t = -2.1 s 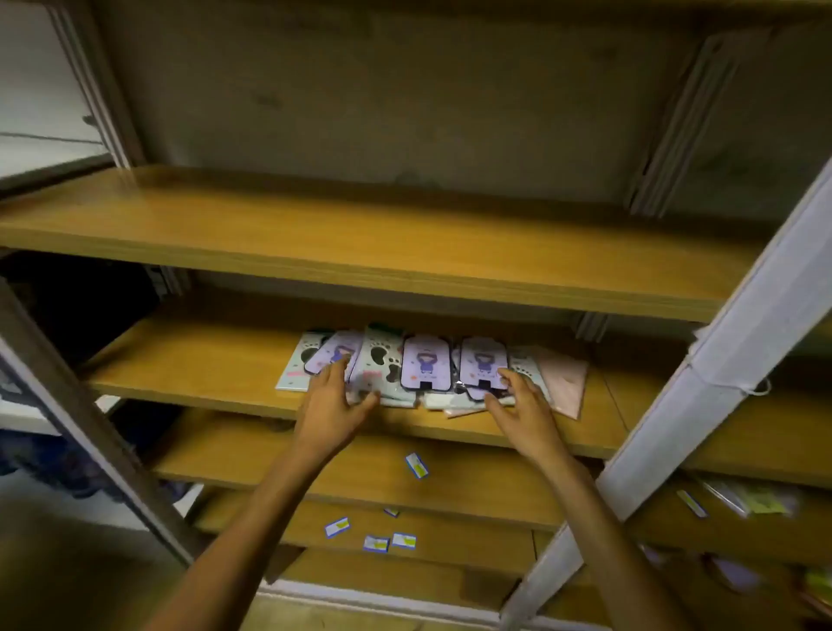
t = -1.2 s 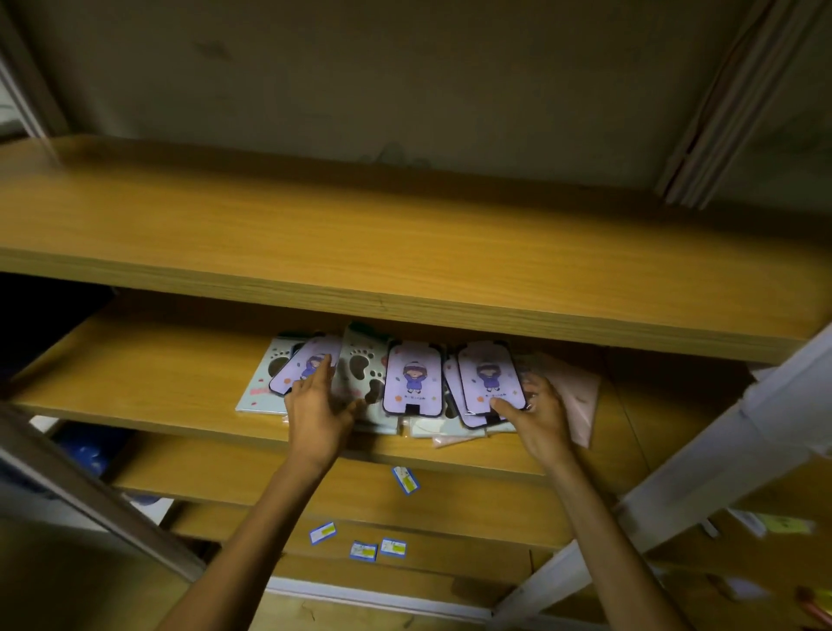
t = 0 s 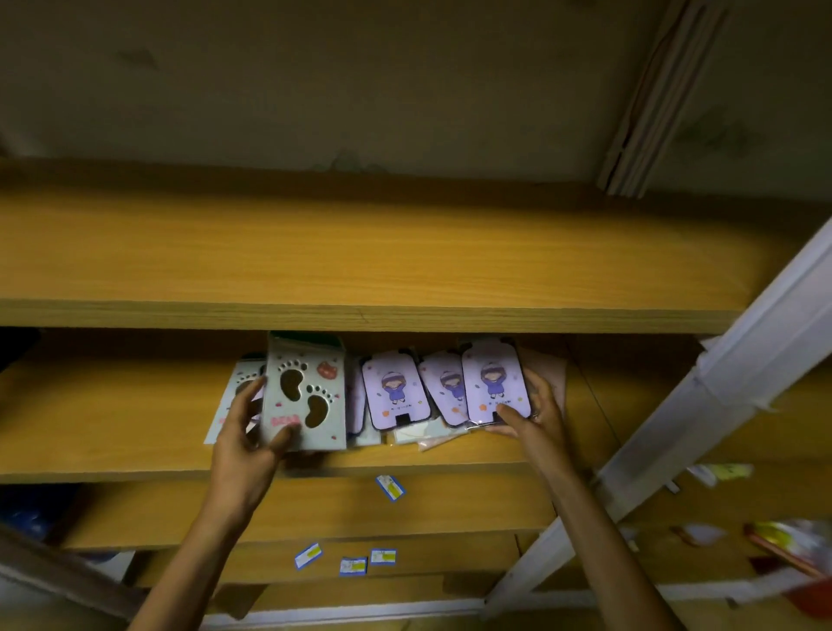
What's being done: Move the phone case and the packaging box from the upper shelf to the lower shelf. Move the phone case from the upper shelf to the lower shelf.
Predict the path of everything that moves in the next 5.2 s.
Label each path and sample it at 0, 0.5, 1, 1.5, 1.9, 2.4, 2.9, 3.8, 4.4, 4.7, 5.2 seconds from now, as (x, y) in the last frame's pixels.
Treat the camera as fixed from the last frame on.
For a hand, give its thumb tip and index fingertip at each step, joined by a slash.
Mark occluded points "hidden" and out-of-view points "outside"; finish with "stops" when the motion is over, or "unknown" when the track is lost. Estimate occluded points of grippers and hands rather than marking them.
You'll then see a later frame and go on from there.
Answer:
green footprint package with bear: (306, 393) (497, 468) outside outside (758, 407) (716, 396) (720, 413) stops
purple cartoon phone case: (494, 381) (651, 508) outside outside outside outside outside (822, 390) stops
left hand: (294, 427)/(268, 378) (476, 516)/(462, 435) outside/(761, 590) outside/(820, 472) (774, 437)/(734, 390) (736, 421)/(697, 380) (831, 428)/(798, 374) outside/(791, 447) outside outside/(492, 629) (393, 474)/(355, 421)
right hand: (499, 411)/(516, 373) (657, 568)/(682, 512) outside outside outside outside outside outside (736, 614)/(698, 551) (607, 560)/(581, 506) (491, 432)/(482, 393)

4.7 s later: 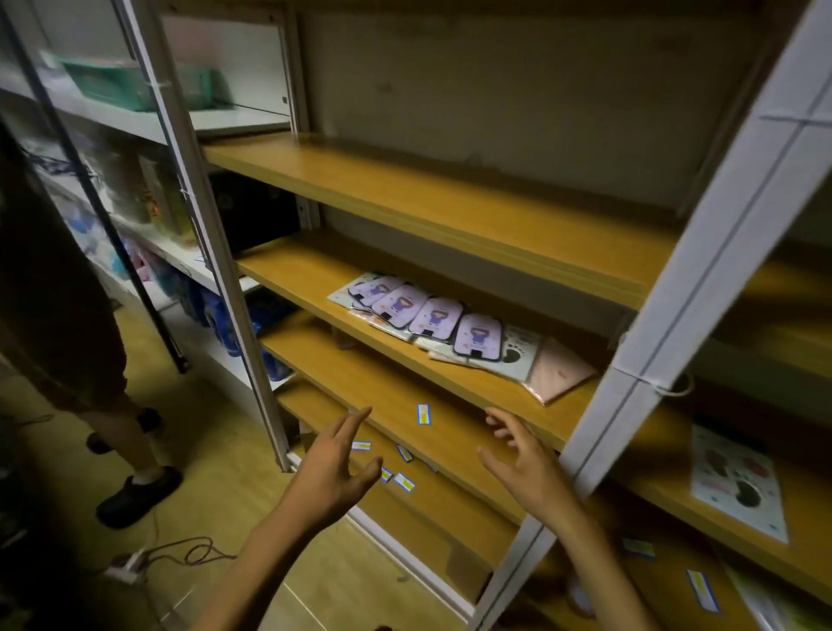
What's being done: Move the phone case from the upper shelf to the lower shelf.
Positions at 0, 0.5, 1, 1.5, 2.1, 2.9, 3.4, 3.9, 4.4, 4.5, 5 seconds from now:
purple cartoon phone case: (400, 304) (400, 304) (400, 304) (402, 299) (393, 284) (408, 296) (410, 298) (427, 323) (499, 428) (530, 467) outside
purple cartoon phone case: (478, 336) (478, 336) (478, 336) (478, 336) (475, 330) (481, 336) (491, 331) (486, 361) (555, 541) (600, 610) outside
left hand: (384, 454)/(371, 399) (391, 338)/(388, 300) (399, 311)/(390, 283) (393, 312)/(398, 272) (379, 287)/(383, 265) (396, 301)/(397, 277) (397, 307)/(400, 277) (406, 331)/(424, 293) (469, 427)/(505, 386) (497, 460)/(539, 420) outside
right hand: (478, 447)/(484, 409) (469, 355)/(482, 332) (466, 342)/(482, 324) (463, 351)/(483, 335) (460, 341)/(505, 341) (470, 360)/(509, 356) (500, 355)/(515, 346) (486, 412)/(523, 386) (565, 610)/(638, 622) outside outside

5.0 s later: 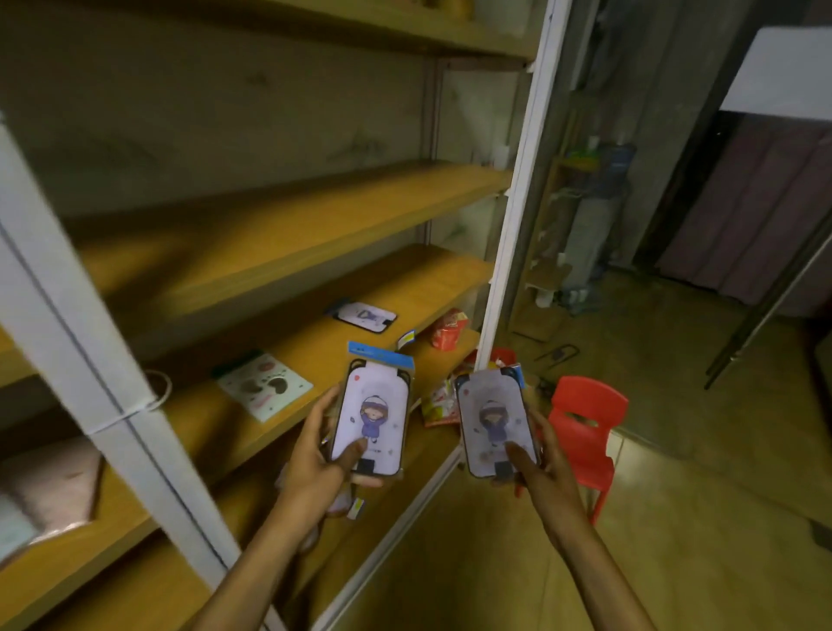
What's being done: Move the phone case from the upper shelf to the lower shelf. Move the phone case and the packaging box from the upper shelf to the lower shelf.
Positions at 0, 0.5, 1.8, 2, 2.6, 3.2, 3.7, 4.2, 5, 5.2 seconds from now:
purple cartoon phone case: (373, 414) (377, 349) (341, 330) (351, 323) (363, 312) stops
purple cartoon phone case: (494, 420) (477, 321) (399, 282) (415, 272) (415, 272) hidden hidden hidden hidden hidden
left hand: (369, 446)/(351, 390) (385, 361)/(359, 325) (364, 330)/(328, 314) (372, 320)/(337, 305) (379, 309)/(354, 298) (370, 339)/(337, 325) (322, 479)/(256, 495) outside outside outside
right hand: (510, 444)/(521, 405) (484, 350)/(489, 327) (384, 308)/(378, 292) (394, 298)/(382, 283) (412, 290)/(401, 276) (397, 303)/(383, 291) (326, 400)/(294, 383) outside/(96, 625) outside outside

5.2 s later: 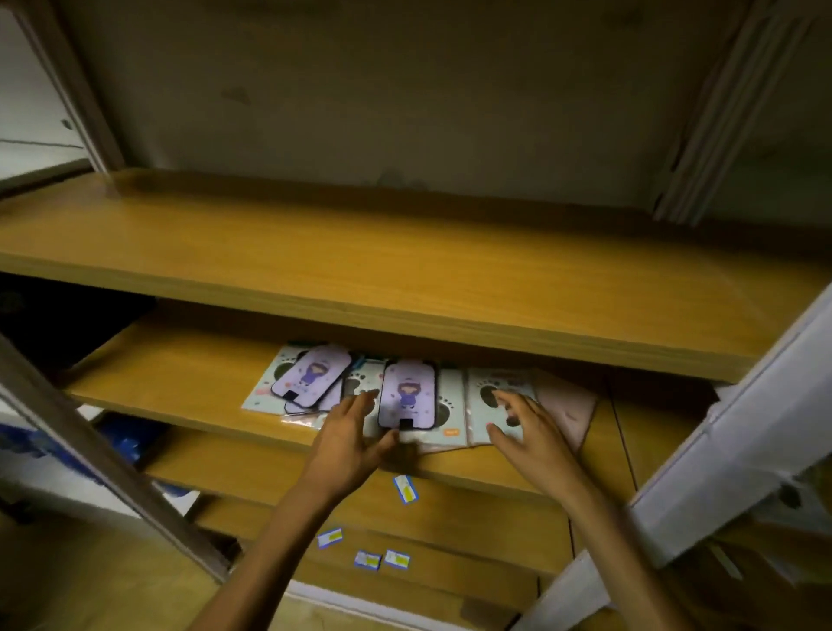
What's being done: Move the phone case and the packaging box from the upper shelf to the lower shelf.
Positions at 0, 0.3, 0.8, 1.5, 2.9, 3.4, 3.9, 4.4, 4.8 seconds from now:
purple cartoon phone case: (408, 394) (408, 394) (409, 391) (409, 400) (564, 536) outside outside outside outside
green Happy Day footprint package: (499, 405) (499, 405) (505, 406) (515, 405) outside outside outside outside outside
left hand: (398, 431)/(375, 393) (411, 411)/(385, 366) (422, 424)/(385, 364) (399, 423)/(382, 377) (531, 563)/(546, 497) outside outside outside outside
right hand: (490, 424)/(492, 391) (493, 419)/(507, 391) (498, 429)/(548, 406) (520, 431)/(546, 415) outside outside outside outside outside

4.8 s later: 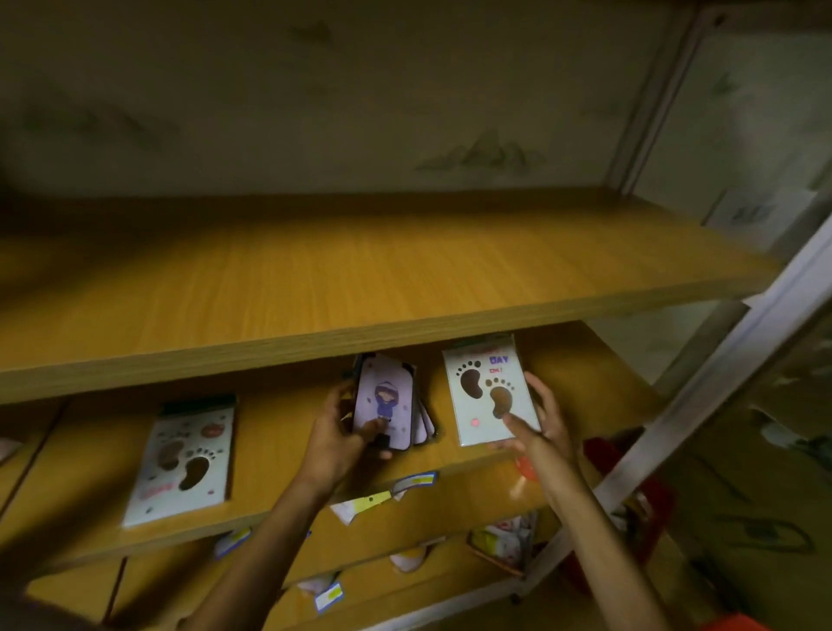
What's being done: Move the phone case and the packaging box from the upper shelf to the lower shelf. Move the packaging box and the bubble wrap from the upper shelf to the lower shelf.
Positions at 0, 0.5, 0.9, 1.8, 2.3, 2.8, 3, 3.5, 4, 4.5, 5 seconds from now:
green Happy Day footprint package: (489, 389) (494, 384) (418, 393) (180, 453) (178, 468) stops
left hand: (383, 422)/(362, 382) (392, 423)/(359, 388) (317, 478)/(278, 421) (72, 537)/(44, 463) (23, 603)/(15, 516) outside outside outside outside outside outside
right hand: (502, 421)/(519, 380) (511, 412)/(520, 370) (437, 418)/(443, 374) (182, 474)/(216, 424) (183, 523)/(196, 466) outside outside outside outside outside outside

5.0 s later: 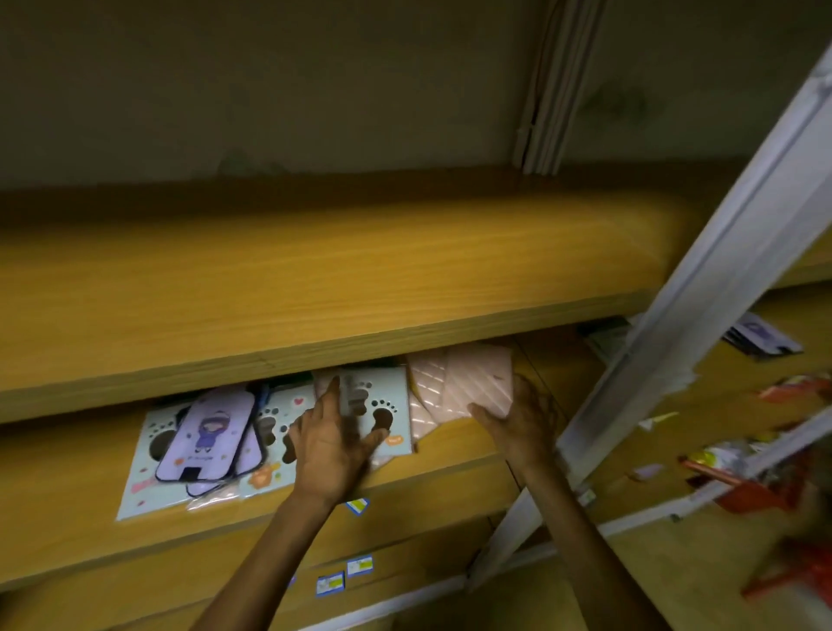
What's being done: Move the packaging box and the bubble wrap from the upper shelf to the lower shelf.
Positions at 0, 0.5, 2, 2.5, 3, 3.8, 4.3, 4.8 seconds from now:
green footprint package with orange label: (370, 409) (378, 414) (435, 466) (689, 548) outside (699, 344) (691, 349) (742, 349)
pink bubble wrap mailer: (476, 381) (475, 386) (607, 511) outside outside (792, 343) (771, 322) outside
left hand: (386, 431)/(338, 377) (394, 444)/(336, 386) (412, 497)/(405, 419) (649, 560)/(653, 479) (815, 495)/(796, 424) (675, 361)/(639, 327) (664, 366)/(634, 340) (808, 359)/(767, 323)
right hand: (471, 406)/(518, 375) (474, 421)/(516, 374) (633, 559)/(680, 505) outside outside (816, 364)/(822, 331) (786, 336)/(794, 303) outside

